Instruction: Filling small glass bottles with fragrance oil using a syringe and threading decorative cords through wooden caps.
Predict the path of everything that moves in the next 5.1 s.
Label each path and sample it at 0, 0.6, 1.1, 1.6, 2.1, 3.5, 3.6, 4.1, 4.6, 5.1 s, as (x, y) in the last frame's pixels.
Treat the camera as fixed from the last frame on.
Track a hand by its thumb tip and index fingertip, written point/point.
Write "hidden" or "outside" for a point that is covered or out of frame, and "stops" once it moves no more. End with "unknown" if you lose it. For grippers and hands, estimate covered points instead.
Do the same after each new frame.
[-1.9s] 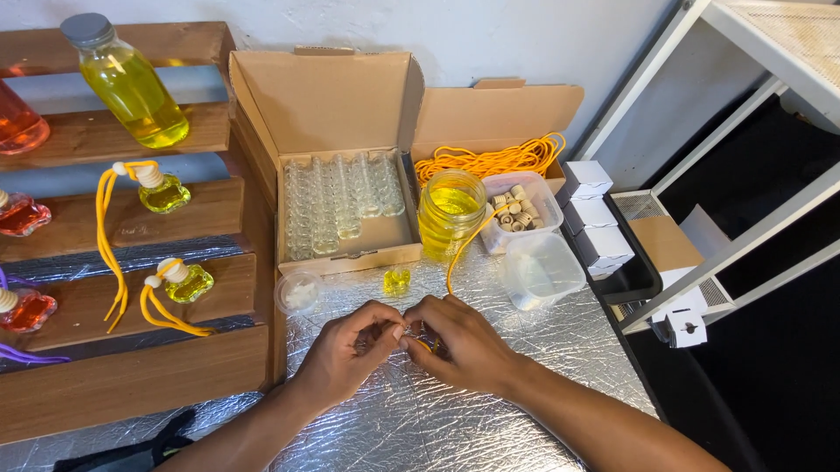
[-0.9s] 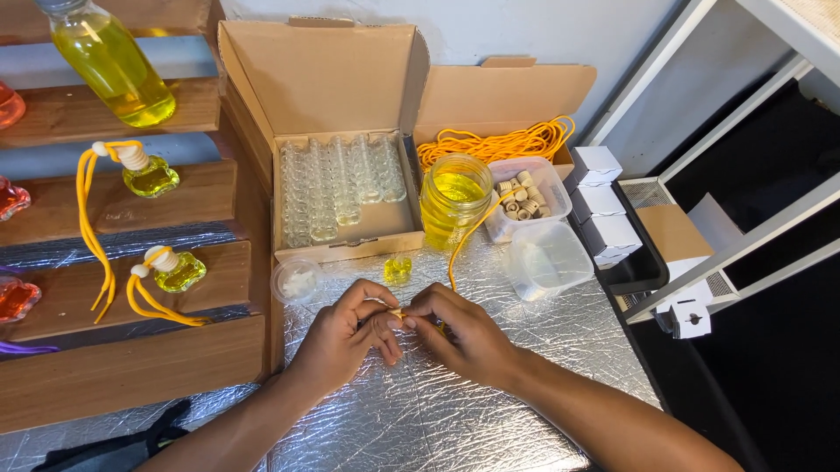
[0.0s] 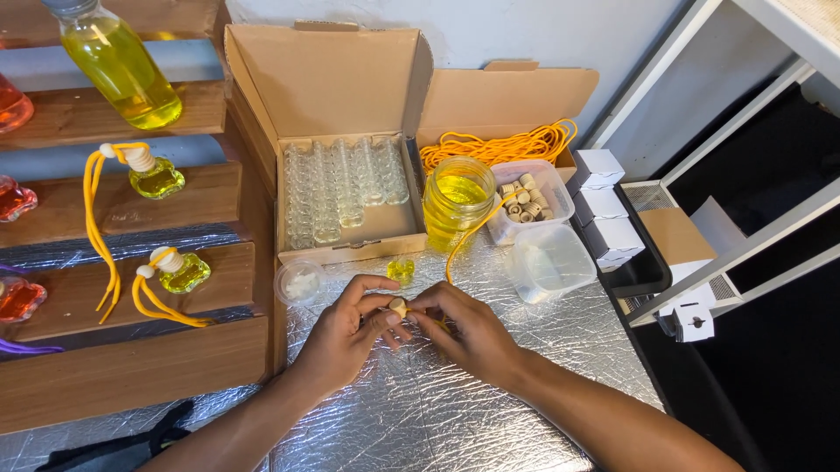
left hand: (399, 316)/(398, 292) (392, 313)/(402, 293) (401, 323)/(406, 299) (388, 314)/(403, 294) (387, 310)/(396, 293) (394, 318)/(402, 301) (393, 319)/(401, 301) (387, 309)/(398, 288) (388, 309)/(395, 291) (384, 301)/(390, 287)
right hand: (415, 324)/(408, 311) (421, 311)/(419, 305) (419, 309)/(418, 305) (416, 313)/(413, 309) (414, 314)/(412, 303) (417, 314)/(415, 313) (417, 313)/(414, 311) (417, 309)/(414, 299) stops

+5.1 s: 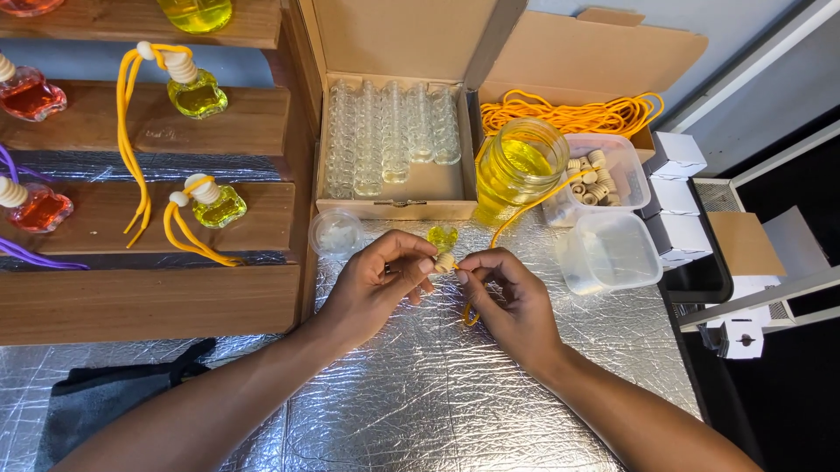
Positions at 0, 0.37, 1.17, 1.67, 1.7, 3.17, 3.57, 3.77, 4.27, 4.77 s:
ribbed wooden cap: (445, 262) (444, 262) (444, 272) (447, 290) (447, 290) (451, 281) (458, 275) stops
left hand: (427, 270)/(434, 256) (429, 267)/(435, 257) (430, 275)/(431, 272) (434, 290)/(434, 286) (434, 290)/(434, 286) (435, 280)/(441, 274) (432, 287)/(446, 271) (427, 292)/(450, 270) (435, 283)/(448, 271) (431, 286)/(440, 272)
right hand: (461, 279)/(461, 266) (462, 277)/(460, 267) (456, 279)/(453, 266) (446, 299)/(445, 275) (447, 299)/(445, 276) (454, 292)/(452, 272) (456, 288)/(458, 267) (458, 285)/(458, 265) (452, 289)/(448, 263) (455, 286)/(451, 262)

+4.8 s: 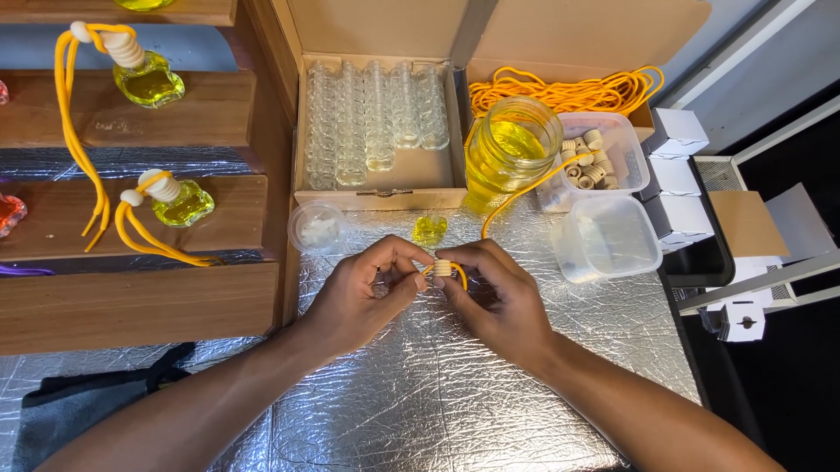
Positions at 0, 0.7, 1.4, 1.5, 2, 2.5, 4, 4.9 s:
ribbed wooden cap: (442, 267) (443, 267) (444, 267) (444, 267) (446, 263) (439, 269) (443, 267) (419, 260)
single orange cord: (484, 231) (484, 231) (481, 231) (481, 231) (479, 230) (479, 231) (479, 279) (418, 304)
left hand: (418, 281)/(427, 266) (410, 297)/(429, 259) (417, 284)/(428, 264) (417, 285)/(428, 263) (414, 295)/(429, 258) (421, 279)/(431, 264) (424, 292)/(431, 272) (415, 264)/(420, 261)
right hand: (443, 280)/(438, 255) (446, 275)/(441, 251) (446, 276)/(442, 249) (446, 273)/(442, 249) (449, 269)/(444, 245) (442, 279)/(438, 255) (444, 276)/(442, 249) (413, 363)/(416, 336)

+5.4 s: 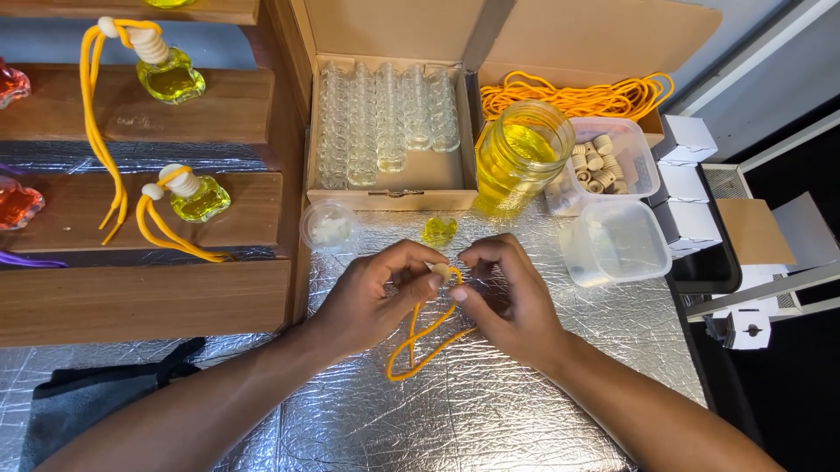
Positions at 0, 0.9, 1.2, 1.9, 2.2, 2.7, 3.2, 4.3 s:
ribbed wooden cap: (441, 271) (451, 271) (454, 268) (459, 262) (459, 272) (448, 297) (443, 295) (475, 271)
single orange cord: (398, 354) (428, 334) (432, 328) (440, 321) (454, 333) (462, 342) (457, 351) (452, 326)
left hand: (435, 283)/(444, 266) (433, 277)/(444, 263) (430, 275)/(442, 262) (425, 280)/(444, 258) (420, 269)/(442, 255) (436, 287)/(463, 256) (438, 293)/(455, 247) (450, 315)/(471, 298)
right hand: (458, 286)/(465, 257) (454, 281)/(452, 257) (455, 278)/(457, 257) (458, 273)/(464, 251) (458, 281)/(464, 256) (451, 300)/(451, 278) (448, 297)/(429, 273) (469, 280)/(467, 254)

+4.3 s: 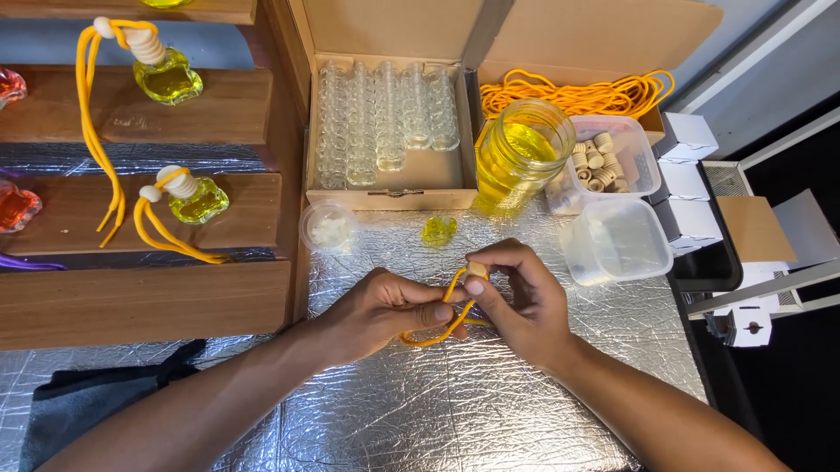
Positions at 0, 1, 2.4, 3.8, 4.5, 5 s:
ribbed wooden cap: (476, 271) (484, 243) (477, 243) (445, 280) (453, 273) (453, 269)
single orange cord: (453, 326) (466, 316) (486, 335) (478, 346) (478, 335) (478, 332)
left hand: (451, 315)/(472, 298) (455, 344)/(471, 351) (476, 465)/(407, 465) (429, 291)/(445, 272) (423, 304)/(447, 267) (418, 310)/(449, 264)
right hand: (470, 280)/(468, 254) (489, 236)/(482, 238) (482, 248)/(480, 245) (453, 281)/(449, 271) (458, 275)/(452, 266) (459, 272)/(453, 264)

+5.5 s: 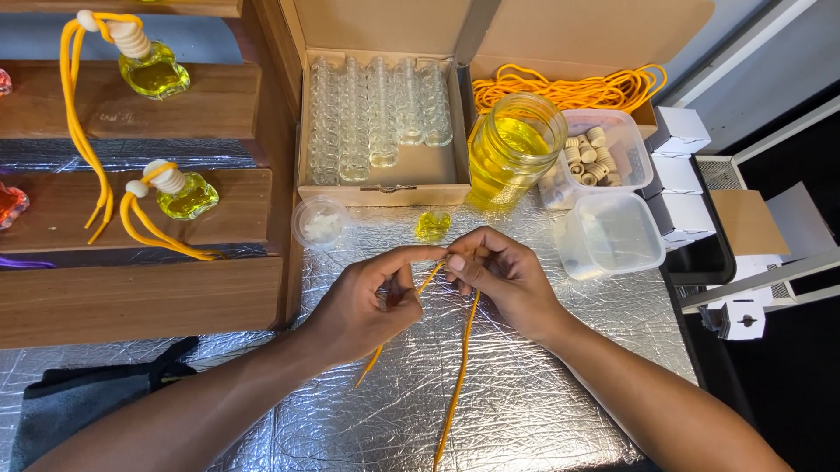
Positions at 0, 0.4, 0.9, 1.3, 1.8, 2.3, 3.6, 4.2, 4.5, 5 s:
ribbed wooden cap: (448, 260) (444, 278) (440, 287) (446, 275) (464, 241) (448, 262) (454, 256) (450, 269) (445, 273) (454, 252)
single orange cord: (470, 317) (466, 323) (461, 330) (440, 325) (460, 306) (459, 316) (462, 303) (458, 309) (456, 308) (440, 288)
left hand: (411, 303)/(442, 257) (412, 275)/(429, 239) (419, 259)/(462, 276) (443, 300)/(479, 322) (456, 363)/(458, 376) (431, 280)/(453, 287) (414, 300)/(445, 264) (415, 266)/(444, 261) (420, 266)/(458, 248) (430, 290)/(459, 294)
right hand: (454, 263)/(447, 258) (447, 276)/(434, 264) (445, 290)/(428, 273) (449, 274)/(434, 260) (470, 240)/(465, 239) (451, 260)/(447, 259) (458, 252)/(453, 249) (455, 263)/(448, 255) (449, 272)/(435, 259) (462, 249)/(454, 239)

